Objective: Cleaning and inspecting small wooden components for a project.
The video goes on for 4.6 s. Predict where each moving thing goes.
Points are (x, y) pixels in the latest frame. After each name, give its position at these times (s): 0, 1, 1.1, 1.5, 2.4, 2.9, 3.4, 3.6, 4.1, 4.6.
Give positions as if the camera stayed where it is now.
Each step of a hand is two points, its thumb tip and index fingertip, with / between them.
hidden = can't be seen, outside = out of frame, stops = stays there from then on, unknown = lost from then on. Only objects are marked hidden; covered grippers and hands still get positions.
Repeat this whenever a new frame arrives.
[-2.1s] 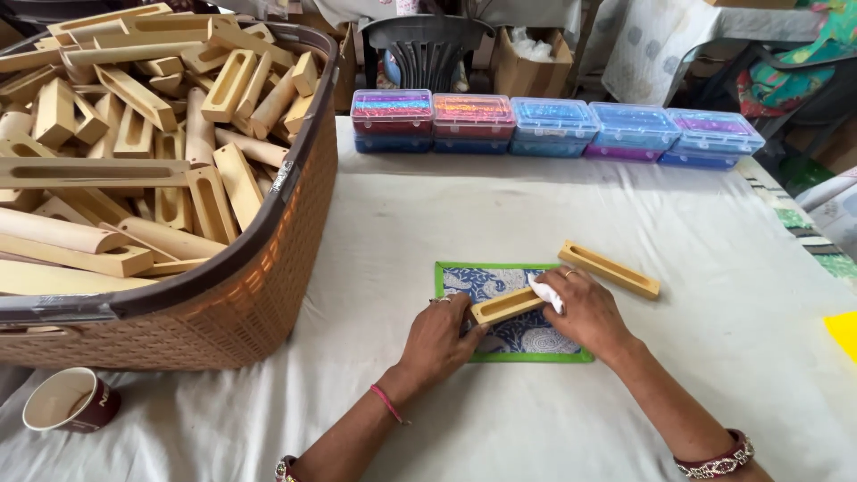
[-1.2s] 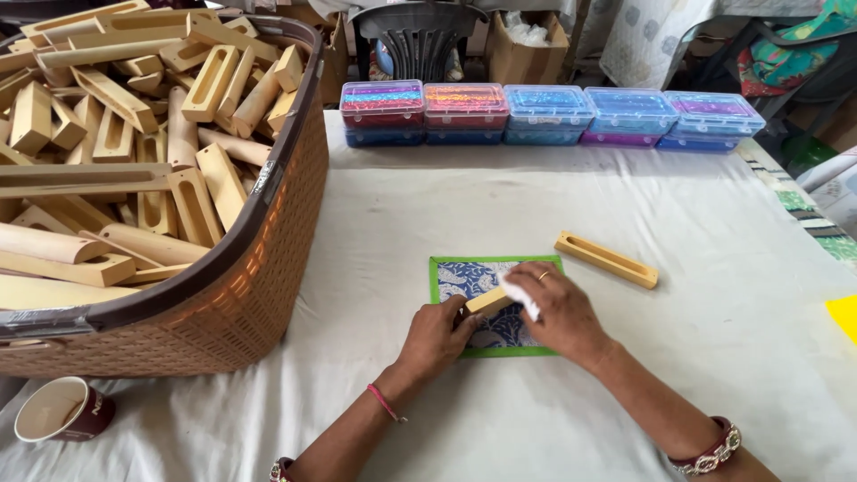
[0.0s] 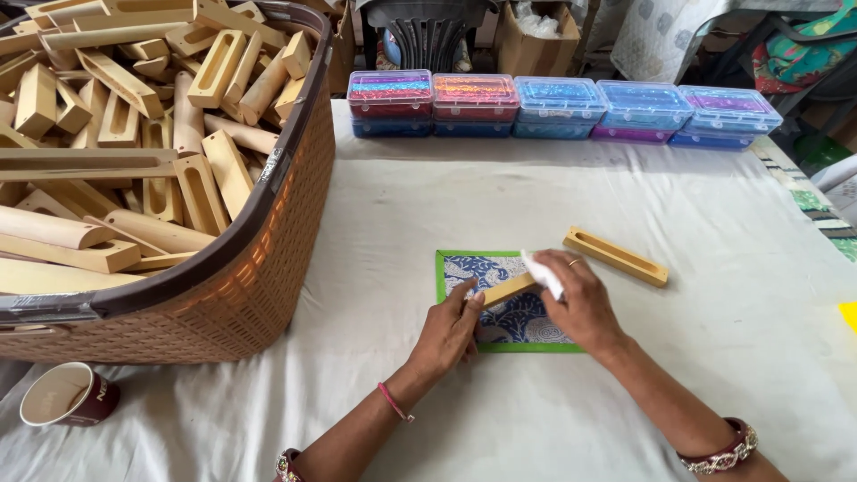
white cloth: (544, 276) (552, 271) (552, 271) (514, 324) (522, 334) (557, 277) (515, 307) (559, 270) (508, 317) (546, 275)
left hand: (482, 295)/(476, 284) (503, 324)/(498, 283) (503, 322)/(496, 286) (488, 330)/(492, 291) (489, 339)/(494, 292) (505, 320)/(485, 289) (499, 321)/(494, 303) (488, 302)/(483, 292) (488, 327)/(488, 292) (490, 298)/(487, 318)
right hand: (542, 292)/(535, 259) (556, 288)/(547, 257) (555, 289)/(547, 258) (518, 331)/(500, 300) (521, 339)/(504, 317) (557, 289)/(547, 269) (517, 327)/(498, 288) (553, 287)/(545, 256) (516, 333)/(499, 295) (545, 295)/(537, 259)

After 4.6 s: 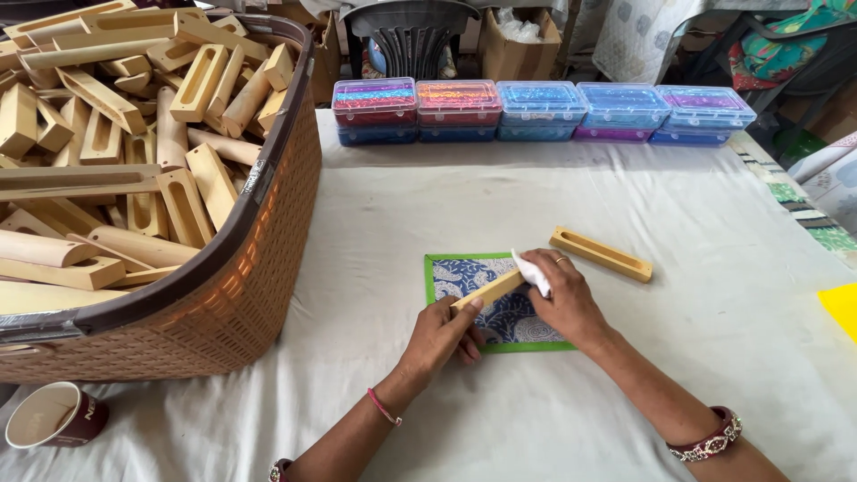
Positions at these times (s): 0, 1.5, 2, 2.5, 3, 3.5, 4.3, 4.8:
slotted wooden block: (493, 289) (498, 300) (502, 306) (496, 299) (508, 296) (490, 295) (481, 289) (467, 305)
white cloth: (532, 273) (534, 292) (501, 332) (540, 296) (487, 328) (529, 291) (523, 291) (510, 326)
left hand: (476, 297)/(475, 318) (489, 316)/(473, 299) (473, 328)/(472, 282) (478, 320)/(468, 280) (471, 329)/(471, 273) (473, 304)/(449, 273) (460, 290)/(443, 262) (457, 286)/(456, 250)
right hand: (532, 293)/(522, 258) (532, 305)/(518, 277) (503, 342)/(483, 315) (542, 309)/(528, 291) (497, 339)/(474, 303) (531, 306)/(520, 273) (522, 309)/(506, 272) (496, 330)/(492, 304)

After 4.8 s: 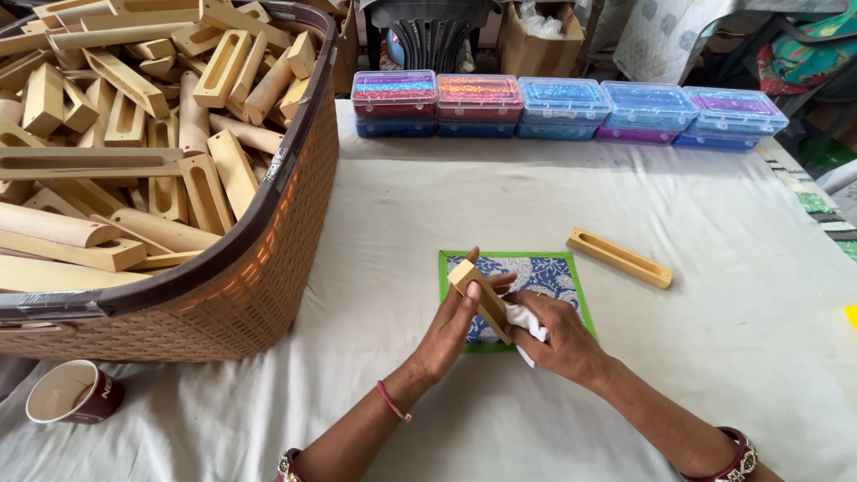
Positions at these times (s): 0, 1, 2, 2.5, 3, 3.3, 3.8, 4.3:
slotted wooden block: (483, 301) (495, 311) (511, 303) (472, 315) (494, 335) (485, 319) (494, 301) (505, 319)
white cloth: (525, 324) (540, 330) (526, 354) (528, 330) (533, 299) (502, 339) (502, 358) (556, 273)
left hand: (475, 282)/(474, 246) (501, 297)/(508, 274) (507, 305)/(512, 272) (467, 280)/(484, 290) (481, 281)/(507, 282) (471, 276)/(492, 284) (491, 295)/(490, 277) (512, 371)/(473, 331)
right hand: (511, 328)/(508, 301) (534, 297)/(535, 292) (511, 324)/(506, 302) (515, 326)/(523, 304) (514, 306)/(519, 283) (484, 353)/(488, 318) (491, 361)/(486, 338) (548, 281)/(546, 259)

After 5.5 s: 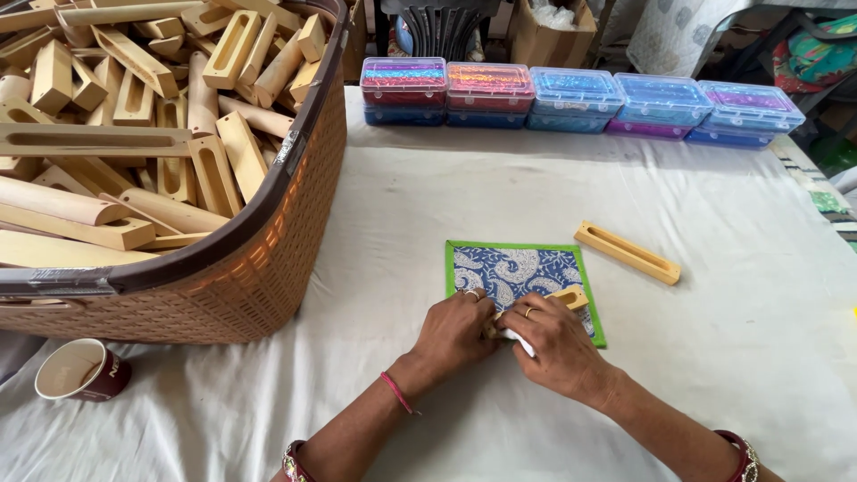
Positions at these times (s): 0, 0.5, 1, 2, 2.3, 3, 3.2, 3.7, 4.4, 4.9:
slotted wooden block: (538, 309) (526, 305) (525, 309) (516, 297) stops
slotted wooden block: (628, 253) (628, 253) (628, 253) (588, 265) (530, 277) (510, 293) (511, 290) (511, 295) stops
white cloth: (518, 340) (574, 295) (768, 330) stops
left hand: (501, 339)/(485, 322) (487, 325)/(482, 300) (475, 311)/(482, 282) (469, 308)/(463, 272) (468, 311)/(463, 264) (466, 309)/(467, 275) (465, 309)/(466, 275) (471, 307)/(467, 285) stops
right hand: (518, 341)/(506, 328) (579, 303)/(565, 291) (701, 272)/(721, 258) (599, 288)/(602, 262) (548, 298)/(544, 267) (528, 316)/(520, 282) (527, 315)/(519, 281) (531, 318)/(520, 281) (539, 323)/(534, 282) (540, 322)/(535, 284)

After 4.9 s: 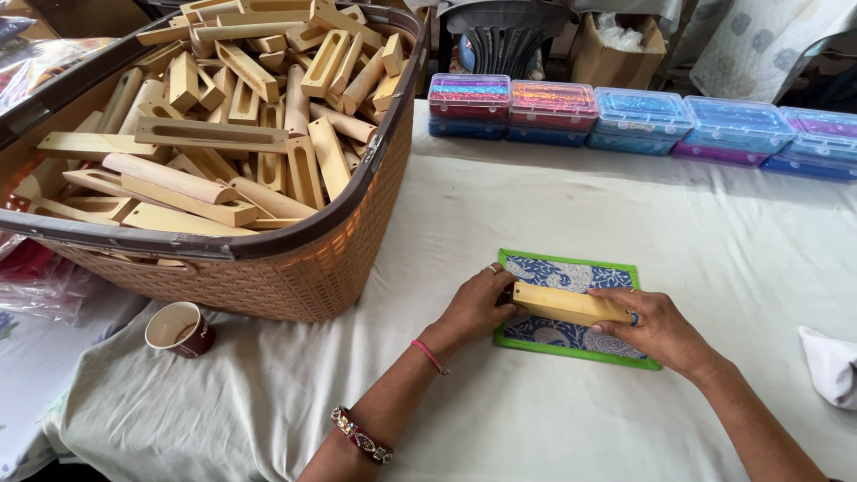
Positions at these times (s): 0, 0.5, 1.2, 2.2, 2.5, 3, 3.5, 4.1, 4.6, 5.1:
slotted wooden block: (570, 311) (605, 288) (623, 290) (699, 292) (696, 286) (693, 272) (688, 271) (657, 275) (636, 276) (625, 283)
slotted wooden block: (573, 300) (602, 281) (606, 283) (636, 278) (638, 276) (642, 268) (643, 266) (634, 268) (625, 268) (623, 272)
left hand: (524, 312)/(520, 288) (526, 307)/(519, 266) (523, 311)/(522, 282) (520, 309)/(522, 284) (522, 309)/(524, 284) (522, 307)/(524, 282) (519, 309)/(520, 284) (518, 312)/(518, 289) (514, 316)/(514, 292) (514, 320)/(515, 296)
right hand: (591, 332)/(588, 294) (621, 313)/(620, 278) (646, 305)/(643, 267) (634, 312)/(631, 267) (632, 310)/(631, 274) (632, 306)/(631, 269) (636, 307)/(637, 263) (608, 304)/(604, 267) (609, 307)/(604, 268) (619, 306)/(622, 268)

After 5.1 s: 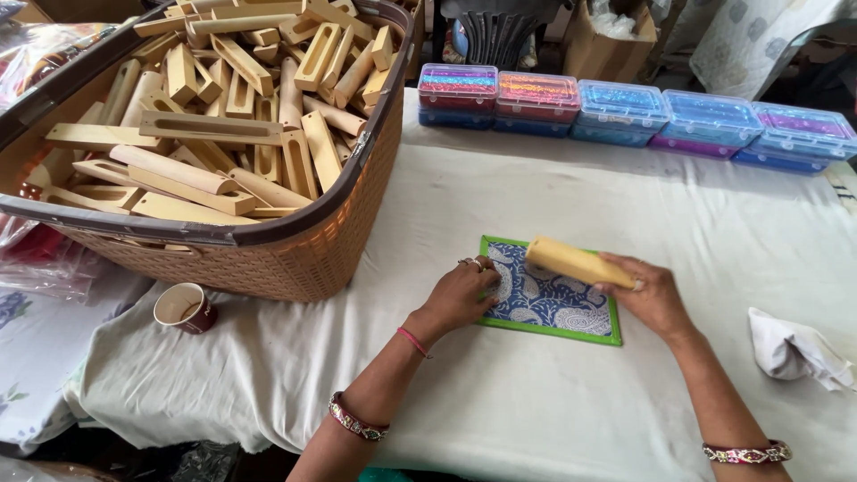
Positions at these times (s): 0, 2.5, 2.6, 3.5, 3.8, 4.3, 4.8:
slotted wooden block: (581, 270) (618, 268) stops
slotted wooden block: (584, 260) (568, 273) stops
long slotted wooden block: (210, 127) (210, 127) (210, 127) (210, 127) (210, 127) (228, 122) (220, 153)
left hand: (495, 300)/(497, 278) (231, 348)/(213, 328) (244, 344)/(227, 321) (273, 337)/(287, 326) (267, 349)/(280, 331) (252, 132)/(232, 98) (269, 171)/(239, 173)

